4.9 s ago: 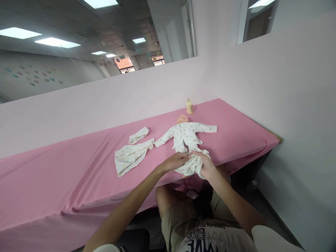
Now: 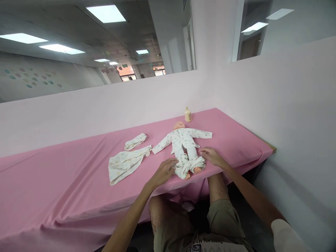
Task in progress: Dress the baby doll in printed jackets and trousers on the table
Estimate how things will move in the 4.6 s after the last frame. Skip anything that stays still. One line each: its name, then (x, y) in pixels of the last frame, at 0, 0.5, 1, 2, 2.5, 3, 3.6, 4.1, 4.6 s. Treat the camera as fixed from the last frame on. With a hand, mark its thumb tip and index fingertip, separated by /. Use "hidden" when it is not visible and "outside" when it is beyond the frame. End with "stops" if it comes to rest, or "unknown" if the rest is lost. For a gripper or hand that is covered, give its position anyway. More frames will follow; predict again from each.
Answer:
left hand: (176, 168)/(180, 163) (179, 161)/(181, 160) (177, 164)/(178, 163) (173, 166)/(176, 161) (171, 152)/(172, 151) (174, 152)/(174, 149) (168, 138)/(170, 140) (169, 144)/(169, 146) (172, 154)/(172, 154)
right hand: (201, 154)/(199, 154) (198, 158)/(197, 158) (197, 150)/(196, 152) (198, 154)/(196, 155) (196, 146)/(194, 143) (197, 147)/(199, 149) (191, 130)/(193, 133) (194, 139)/(197, 141) (183, 150)/(185, 151)

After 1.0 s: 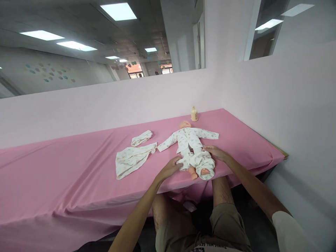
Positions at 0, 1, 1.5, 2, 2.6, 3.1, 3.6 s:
left hand: (183, 163)/(184, 162) (178, 165)/(182, 160) (176, 150)/(178, 150) (179, 151)/(179, 147) (174, 136)/(176, 139) (175, 142)/(174, 144) (178, 153)/(178, 153)
right hand: (203, 150)/(202, 152) (204, 155)/(202, 155) (202, 147)/(200, 143) (203, 148)/(205, 150) (197, 129)/(199, 133) (200, 139)/(203, 142) (189, 149)/(191, 150)

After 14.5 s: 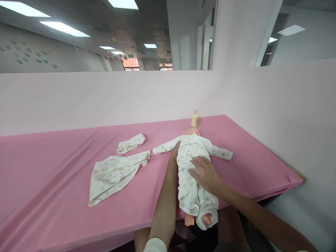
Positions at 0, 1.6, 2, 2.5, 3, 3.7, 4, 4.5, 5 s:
white printed baby trousers: (195, 182) (197, 195) stops
white printed baby jacket: (194, 141) (194, 141) (194, 142) (196, 145) (194, 149) (194, 151) (196, 153) stops
right hand: (190, 171)/(190, 166) (212, 146)/(212, 143) (209, 147)/(207, 149) (209, 152)/(207, 155) (212, 160)/(212, 166) (212, 168)/(213, 173) (212, 164)/(208, 162) (207, 173)/(206, 178) (207, 178)/(208, 181)

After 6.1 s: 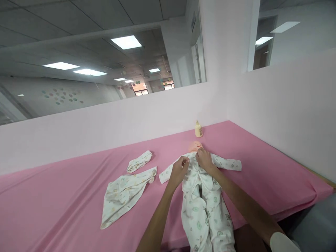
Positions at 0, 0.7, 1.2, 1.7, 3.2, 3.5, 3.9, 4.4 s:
left hand: (188, 161)/(190, 163) (198, 155)/(200, 156) (195, 156)/(196, 157) (196, 162)/(195, 157) (194, 164)/(192, 165) (193, 172)/(196, 165) (192, 174)/(198, 172) (190, 170)/(191, 177)
right hand: (200, 154)/(198, 155) (202, 153)/(201, 154) (202, 154)/(200, 156) (199, 163)/(199, 164) (202, 171)/(199, 173) unknown

